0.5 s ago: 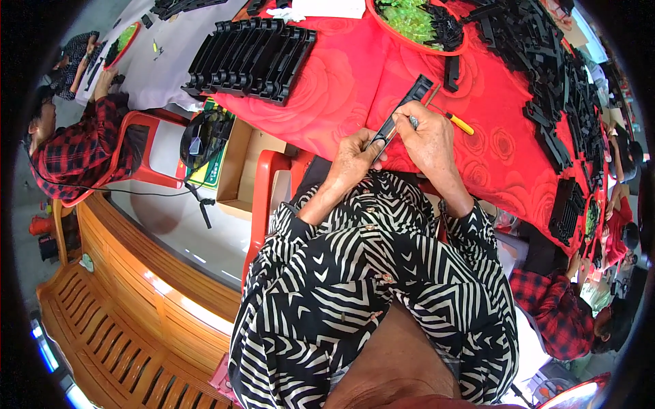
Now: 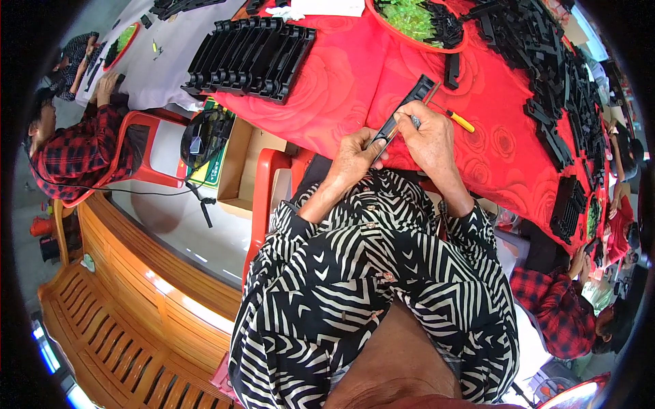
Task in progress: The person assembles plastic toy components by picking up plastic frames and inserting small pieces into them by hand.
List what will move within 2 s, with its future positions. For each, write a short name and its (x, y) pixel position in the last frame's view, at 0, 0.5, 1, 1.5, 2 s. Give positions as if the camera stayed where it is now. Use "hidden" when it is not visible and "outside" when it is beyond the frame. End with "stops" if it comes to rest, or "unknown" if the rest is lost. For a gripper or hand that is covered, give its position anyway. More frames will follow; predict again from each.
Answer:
gray-handled screwdriver: (420, 111) (420, 113) (419, 126) (413, 129) (413, 130)

